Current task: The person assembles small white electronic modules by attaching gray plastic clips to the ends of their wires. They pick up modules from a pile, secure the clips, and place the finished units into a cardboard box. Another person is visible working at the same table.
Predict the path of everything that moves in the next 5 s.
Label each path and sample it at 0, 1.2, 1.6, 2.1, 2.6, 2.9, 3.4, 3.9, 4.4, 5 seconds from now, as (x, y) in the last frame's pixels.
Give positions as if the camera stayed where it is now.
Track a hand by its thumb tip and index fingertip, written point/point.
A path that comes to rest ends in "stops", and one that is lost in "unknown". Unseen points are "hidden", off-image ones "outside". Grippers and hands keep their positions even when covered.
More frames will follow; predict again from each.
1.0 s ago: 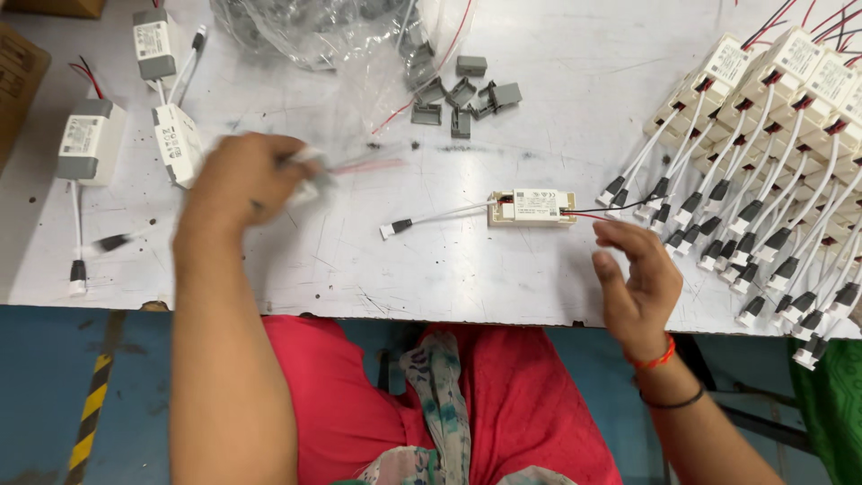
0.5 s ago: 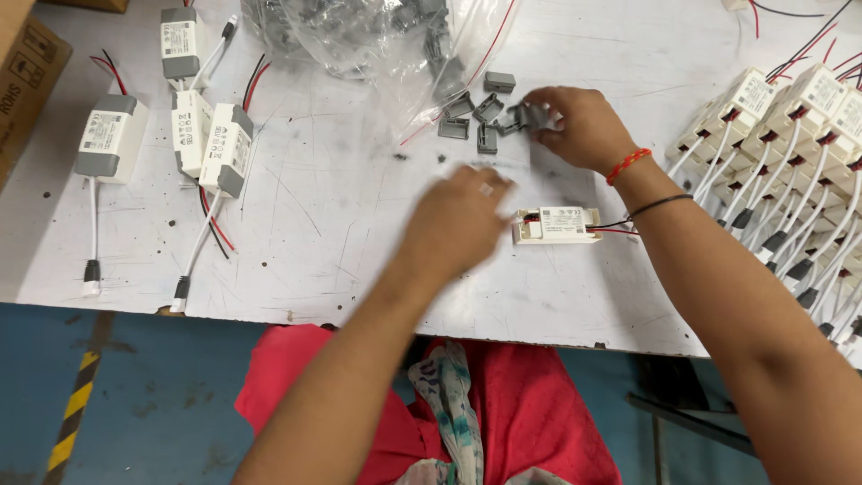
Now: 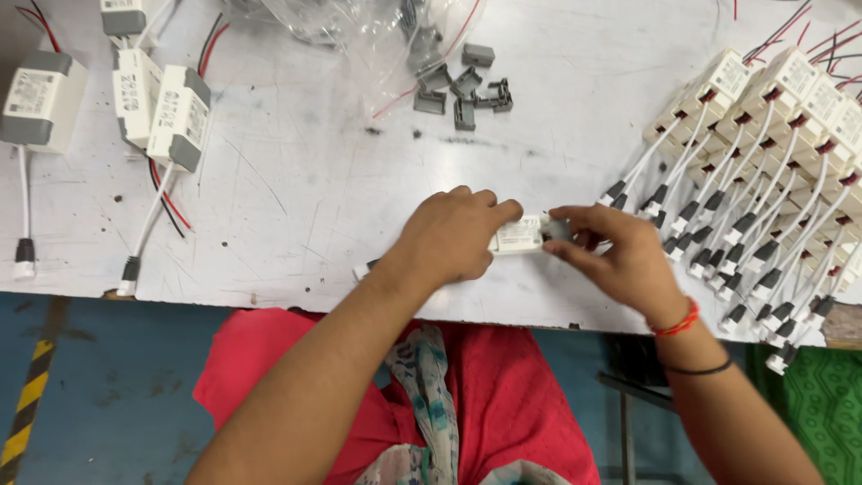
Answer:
white electronic module with wires: (519, 234) (516, 252) (527, 257) (527, 252) (527, 248) (527, 249) (542, 253) (533, 248) (551, 264) (546, 249)
gray plastic clip: (556, 230) (512, 161) (562, 214) (564, 231) (558, 246) (551, 247) (559, 243) (553, 245) (557, 274) (562, 255)
left hand: (480, 250)/(511, 217) (493, 263)/(507, 210) (551, 227)/(544, 209) (561, 249)/(541, 227) (507, 247)/(527, 231) (510, 252)/(524, 235) (547, 279)/(554, 232) (544, 275)/(536, 219) (554, 287)/(556, 246) (551, 274)/(547, 227)
right hand: (551, 251)/(556, 211) (508, 179)/(510, 153) (574, 229)/(565, 205) (567, 263)/(570, 235) (564, 269)/(565, 248) (561, 273)/(559, 253) (556, 265)/(566, 233) (551, 272)/(559, 245) (564, 283)/(567, 248) (573, 257)/(565, 234)

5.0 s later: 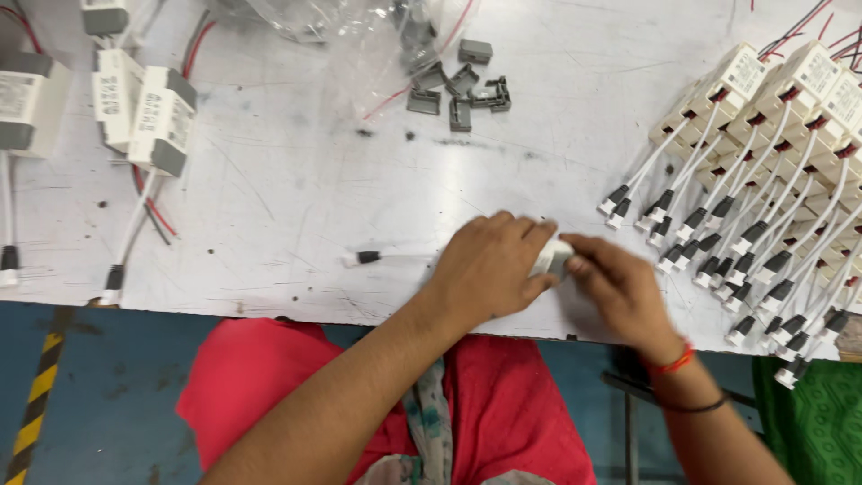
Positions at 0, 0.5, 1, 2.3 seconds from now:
white electronic module with wires: (544, 256) (522, 229) (532, 238) (538, 246)
gray plastic clip: (560, 263) (561, 229) hidden (574, 237)
gray plastic clip: (500, 93) (504, 90) (544, 210) (512, 250)
left hand: (549, 282)/(546, 233) (454, 228)/(463, 217) (478, 242)/(482, 239) (476, 250)/(481, 242)
right hand: (573, 263)/(566, 239) (515, 118)/(508, 76) (565, 229)/(537, 192) (536, 247)/(527, 208)

